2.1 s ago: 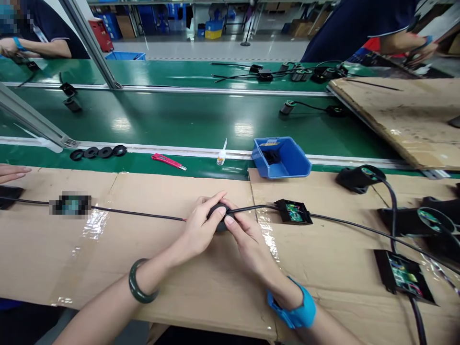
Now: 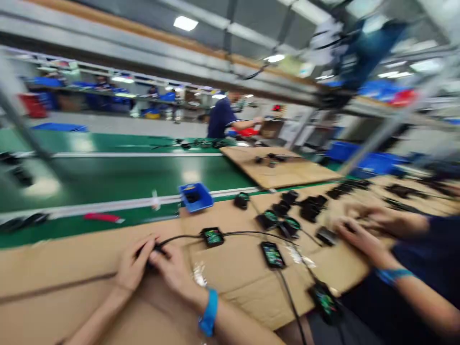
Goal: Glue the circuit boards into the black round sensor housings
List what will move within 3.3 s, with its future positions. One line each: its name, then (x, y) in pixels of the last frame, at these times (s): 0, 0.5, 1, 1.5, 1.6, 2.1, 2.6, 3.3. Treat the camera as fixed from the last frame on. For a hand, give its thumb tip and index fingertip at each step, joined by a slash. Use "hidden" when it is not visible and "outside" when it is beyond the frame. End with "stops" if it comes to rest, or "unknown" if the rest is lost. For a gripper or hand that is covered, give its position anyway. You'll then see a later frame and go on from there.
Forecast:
left hand: (157, 241)/(160, 240) (150, 241)/(161, 234) (152, 242)/(159, 237) (143, 236)/(162, 236) (141, 238)/(160, 235) (155, 246)/(160, 235) (157, 245)/(163, 238) (153, 243)/(162, 235)

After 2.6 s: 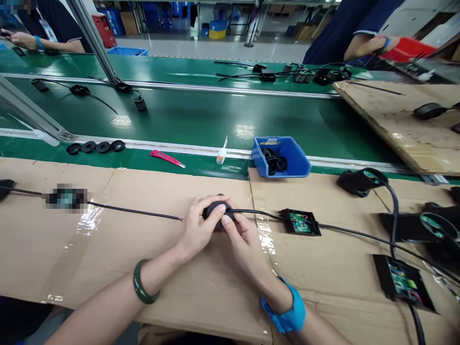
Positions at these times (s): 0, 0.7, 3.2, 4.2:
black round sensor housing with cable and circuit box: (358, 181) (358, 181) (358, 181) (347, 181)
right hand: (224, 214)/(215, 200) (228, 210)/(221, 199) (116, 243)/(129, 227) (334, 183)/(350, 163)

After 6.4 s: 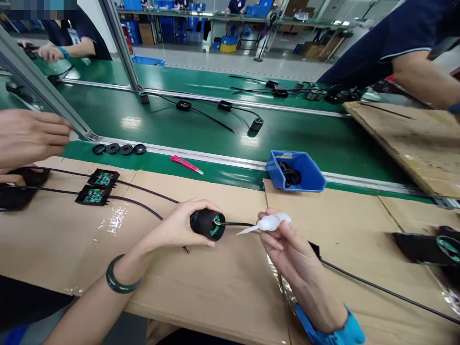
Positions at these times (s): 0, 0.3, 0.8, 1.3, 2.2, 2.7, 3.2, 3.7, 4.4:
black round sensor housing with cable and circuit box: (208, 223) (209, 225) (209, 226) (209, 227) (219, 230) (222, 234) (219, 228) (211, 221) (213, 223)
small white glue bottle: (272, 222) (268, 222) (255, 240) (252, 244) (269, 243) (256, 244) (295, 210) (240, 163) (239, 163)
left hand: (219, 247)/(223, 217) (215, 248)/(223, 218) (213, 246)/(224, 219) (212, 243)/(224, 219) (234, 257)/(221, 222) (236, 262)/(224, 226) (233, 252)/(220, 219) (219, 235)/(219, 209) (208, 201)/(210, 189)
right hand: (278, 220)/(267, 214) (270, 220)/(262, 215) (244, 241)/(245, 231) (240, 244)/(241, 234) (253, 244)/(262, 232) (245, 240)/(248, 234) (277, 211)/(289, 203) (234, 158)/(236, 156) (289, 171)/(284, 170)

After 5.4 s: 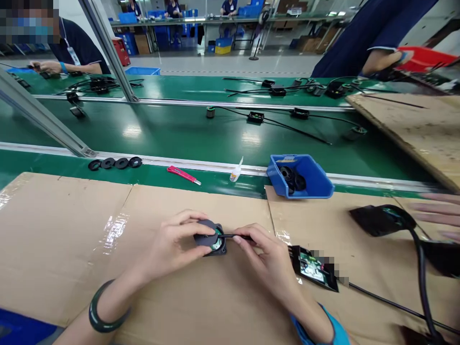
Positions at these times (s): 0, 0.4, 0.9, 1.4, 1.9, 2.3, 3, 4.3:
black round sensor housing with cable and circuit box: (213, 241) (213, 237) (214, 236) (215, 235) (217, 240) (229, 239) (226, 245) (228, 249)
black slotted round cap: (206, 234) (210, 233) (212, 235) (211, 234) (217, 240) (228, 239) (225, 242) (227, 244)
left hand: (209, 246)/(215, 235) (213, 246)/(219, 243) (216, 246)/(222, 245) (224, 248)/(223, 245) (218, 249)/(229, 248) (233, 239)/(230, 215) (228, 233)/(231, 219) (227, 239)/(237, 236)
right hand: (237, 235)/(232, 238) (239, 236)/(233, 237) (241, 235)/(234, 238) (243, 235)/(234, 235) (227, 250)/(215, 237) (242, 249)/(225, 222) (233, 248)/(220, 228) (230, 252)/(219, 242)

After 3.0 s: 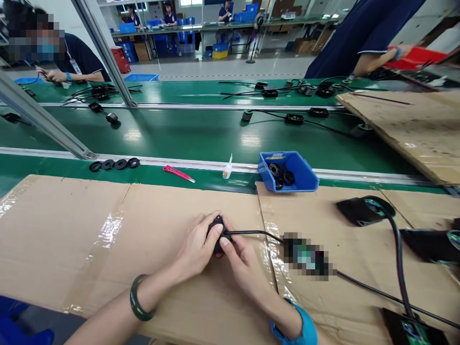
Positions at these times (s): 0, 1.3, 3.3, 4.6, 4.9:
black round sensor housing with cable and circuit box: (216, 236) (217, 238) (78, 219) (161, 283) (161, 284)
black slotted round cap: (215, 233) (217, 235) (86, 214) (160, 276) (160, 277)
left hand: (218, 224)/(222, 213) (216, 229)/(226, 227) (91, 196)/(98, 194) (165, 273)/(157, 270) (164, 273)/(157, 271)
right hand: (220, 236)/(211, 221) (217, 239)/(210, 233) (195, 233)/(191, 232) (174, 276)/(169, 250) (173, 277)/(168, 252)

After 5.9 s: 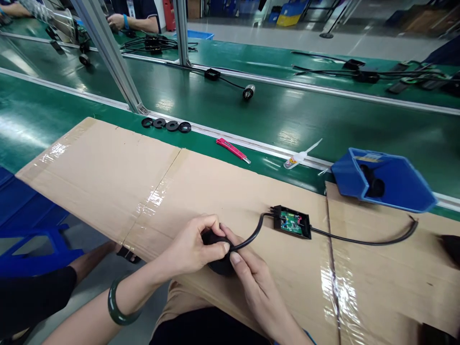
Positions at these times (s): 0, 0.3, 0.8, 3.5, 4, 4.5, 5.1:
black round sensor housing with cable and circuit box: (219, 253) (219, 251) (220, 253) outside (289, 200) (93, 133) (93, 133)
black round sensor housing with cable and circuit box: (452, 247) (452, 247) hidden outside outside (296, 217) (257, 214)
black slotted round cap: (218, 246) (217, 245) hidden hidden hidden (81, 122) (81, 122)
left hand: (226, 247)/(216, 242) (228, 243)/(215, 240) (238, 279)/(225, 247) unknown
right hand: (230, 252)/(222, 224) (229, 251)/(220, 223) (229, 250)/(219, 226) outside (405, 271)/outside outside (292, 158)/(295, 149)

